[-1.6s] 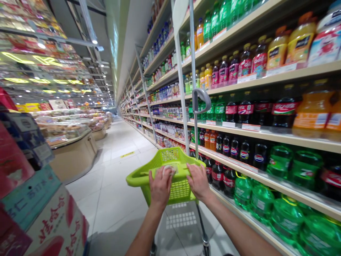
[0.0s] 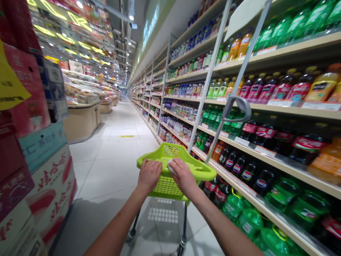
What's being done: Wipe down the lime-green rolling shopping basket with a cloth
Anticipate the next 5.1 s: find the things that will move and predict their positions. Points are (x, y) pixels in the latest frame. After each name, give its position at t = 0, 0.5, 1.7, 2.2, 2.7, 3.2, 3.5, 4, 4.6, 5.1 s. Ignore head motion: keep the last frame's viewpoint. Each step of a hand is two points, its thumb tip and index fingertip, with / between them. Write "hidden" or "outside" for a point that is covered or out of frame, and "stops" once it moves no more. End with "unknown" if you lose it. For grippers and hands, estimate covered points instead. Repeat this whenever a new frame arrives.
lime-green rolling shopping basket: (170, 176) (171, 174) (175, 174) (176, 174) (174, 175) (175, 174) (174, 174) (176, 174) stops
small white cloth: (171, 167) (201, 170) (191, 168) (185, 167) (190, 168) (192, 167) (207, 170) (202, 172) (185, 174) (168, 171)
left hand: (162, 165)/(164, 165) (163, 165)/(165, 165) (171, 171)/(168, 165) (173, 172)/(172, 164) (170, 173)/(169, 165) (171, 174)/(170, 165) (171, 173)/(170, 165) (172, 174)/(172, 164) (168, 178)/(172, 165) (158, 176)/(164, 166)
right hand: (173, 172)/(168, 163) (206, 176)/(200, 167) (195, 179)/(188, 169) (190, 177)/(182, 167) (195, 180)/(188, 171) (197, 179)/(190, 169) (208, 181)/(205, 169) (198, 185)/(192, 176) (186, 186)/(179, 179) (168, 184)/(161, 178)

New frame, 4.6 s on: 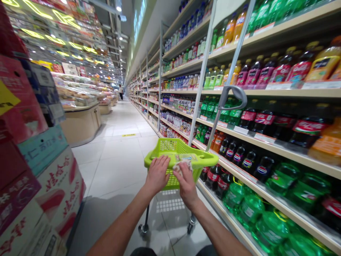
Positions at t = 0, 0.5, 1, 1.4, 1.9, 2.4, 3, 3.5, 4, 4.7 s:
small white cloth: (182, 166) (165, 165) (180, 166) (200, 160) (186, 159) (178, 161) (189, 155) (196, 154) (187, 158) (184, 165)
left hand: (166, 172)/(169, 159) (156, 170)/(161, 160) (165, 173)/(169, 160) (164, 173)/(169, 160) (166, 173)/(169, 161) (165, 173)/(169, 161) (165, 174)/(170, 161) (160, 171)/(159, 159) (164, 174)/(160, 161) (166, 180)/(163, 168)
right hand: (184, 178)/(176, 171) (166, 177)/(158, 172) (186, 176)/(177, 170) (202, 171)/(195, 161) (190, 173)/(182, 165) (185, 170)/(176, 164) (190, 163)/(182, 157) (195, 161)/(187, 154) (189, 165)/(180, 158) (189, 176)/(179, 170)

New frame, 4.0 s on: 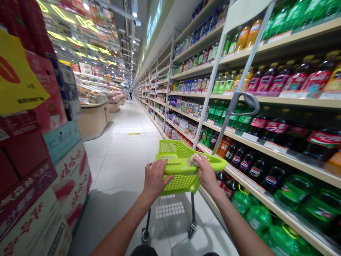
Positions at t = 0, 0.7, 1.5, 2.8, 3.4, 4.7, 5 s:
lime-green rolling shopping basket: (181, 169) (180, 170) (176, 175) (180, 182) (181, 183) (182, 189) (182, 189)
small white cloth: (194, 160) (192, 167) (202, 178) (207, 189) (203, 218) (235, 177) (217, 181)
left hand: (171, 174)/(168, 161) (173, 180)/(171, 168) (188, 188)/(187, 168) (172, 191)/(176, 172) (174, 196)/(180, 176) (172, 199)/(174, 178) (171, 199)/(176, 181)
right hand: (196, 168)/(187, 160) (196, 178)/(186, 171) (201, 192)/(192, 183) (201, 203)/(194, 196) (203, 224)/(195, 218) (223, 188)/(217, 178) (217, 192)/(208, 183)

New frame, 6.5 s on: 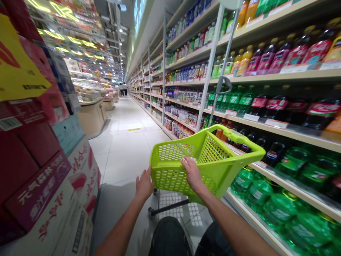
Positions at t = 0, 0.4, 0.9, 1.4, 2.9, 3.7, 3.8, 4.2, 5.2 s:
small white cloth: (186, 161) (158, 171) (182, 177) (187, 174) (230, 167) (205, 163) (203, 175) (190, 171) (166, 182)
left hand: (149, 182)/(151, 167) (143, 185)/(141, 172) (160, 175)/(164, 162) (163, 173)/(169, 160) (191, 178)/(197, 162) (178, 179)/(182, 162) (175, 180)/(178, 163) (167, 180)/(170, 164) (146, 178)/(150, 162)
right hand: (185, 167)/(178, 161) (152, 186)/(149, 184) (175, 183)/(170, 181) (182, 180)/(177, 177) (233, 178)/(226, 169) (206, 177)/(198, 169) (198, 182)/(191, 176) (185, 181)/(179, 177) (161, 189)/(157, 187)

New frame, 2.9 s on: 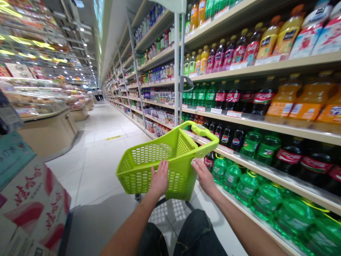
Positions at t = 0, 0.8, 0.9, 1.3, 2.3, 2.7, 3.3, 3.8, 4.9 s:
lime-green rolling shopping basket: (164, 165) (165, 165) (167, 166) (167, 166) (170, 169) (169, 168) (167, 165) (167, 168) (169, 169)
small white cloth: (196, 161) (173, 163) (173, 174) (161, 173) (137, 190) (157, 186) (168, 163) (168, 161) (197, 147)
left hand: (162, 180)/(167, 162) (149, 184)/(153, 166) (146, 186)/(149, 167) (137, 188)/(141, 170) (113, 192)/(118, 172) (130, 189)/(138, 172) (143, 186)/(151, 169) (144, 185)/(152, 169) (146, 190)/(155, 170)
right hand: (200, 171)/(192, 165) (175, 176)/(167, 170) (170, 183)/(162, 178) (156, 185)/(149, 181) (132, 198)/(128, 197) (153, 192)/(146, 190) (168, 179)/(161, 174) (170, 166)/(163, 162) (202, 155)/(194, 149)

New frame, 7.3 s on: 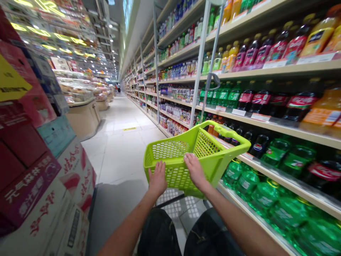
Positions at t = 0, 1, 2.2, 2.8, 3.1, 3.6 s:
lime-green rolling shopping basket: (189, 160) (190, 161) (184, 152) (181, 152) stops
small white cloth: (188, 156) (174, 166) (175, 156) (166, 170) (175, 176) (187, 167)
left hand: (161, 180)/(163, 163) (152, 182)/(155, 165) (152, 180)/(156, 166) (153, 183)/(161, 168) (158, 180)/(166, 167) (163, 173)/(169, 164)
right hand: (191, 163)/(185, 157) (181, 170)/(173, 165) (178, 163)/(170, 157) (172, 180)/(164, 174) (179, 187)/(171, 183) (188, 180)/(181, 174)

